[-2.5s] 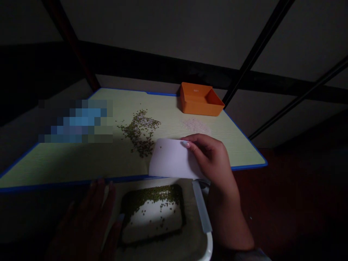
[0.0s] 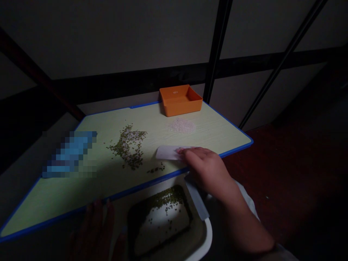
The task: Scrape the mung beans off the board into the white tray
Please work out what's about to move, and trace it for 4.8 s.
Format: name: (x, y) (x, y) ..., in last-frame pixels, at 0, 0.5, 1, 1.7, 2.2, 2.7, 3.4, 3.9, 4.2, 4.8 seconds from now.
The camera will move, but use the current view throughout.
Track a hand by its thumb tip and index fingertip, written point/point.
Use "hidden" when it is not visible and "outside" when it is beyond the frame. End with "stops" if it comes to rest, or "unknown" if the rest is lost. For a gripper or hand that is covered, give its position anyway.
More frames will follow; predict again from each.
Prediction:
white plastic scraper: (171, 153) (178, 140) (151, 179) (180, 178) (178, 182) (179, 180) (176, 173) (178, 168) (177, 174) (182, 140)
right hand: (185, 159)/(177, 158) (190, 145)/(185, 146) (171, 185)/(162, 186) (213, 187)/(202, 190) (205, 194)/(194, 194) (202, 190)/(193, 190) (199, 183)/(188, 185) (202, 179)/(192, 178) (200, 185)/(189, 184) (195, 147)/(191, 147)

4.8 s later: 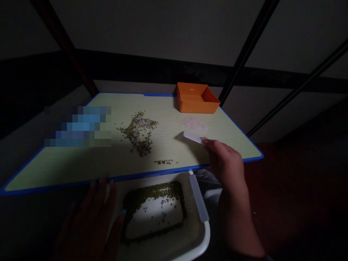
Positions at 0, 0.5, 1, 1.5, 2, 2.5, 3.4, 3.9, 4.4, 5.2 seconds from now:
white plastic scraper: (195, 138) (190, 162) (196, 169) (194, 171) (190, 172) (173, 179) (186, 175) (187, 177) (182, 175) (192, 170)
right hand: (207, 147)/(202, 146) (211, 169)/(204, 171) (221, 175)/(213, 177) (220, 177)/(211, 179) (214, 178)/(204, 178) (199, 188)/(189, 191) (215, 184)/(201, 188) (216, 188)/(204, 188) (208, 194)/(197, 190) (214, 188)/(205, 184)

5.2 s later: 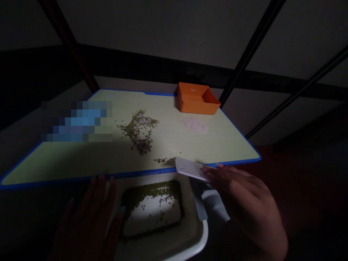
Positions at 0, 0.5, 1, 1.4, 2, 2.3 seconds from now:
white plastic scraper: (192, 169) (194, 156) (197, 162) (194, 161) (202, 162) (197, 172)
right hand: (214, 187)/(205, 183) (214, 172)/(208, 171) (223, 176)/(213, 174) (215, 175)/(209, 173) (225, 173)/(219, 175) (226, 182)/(213, 179)

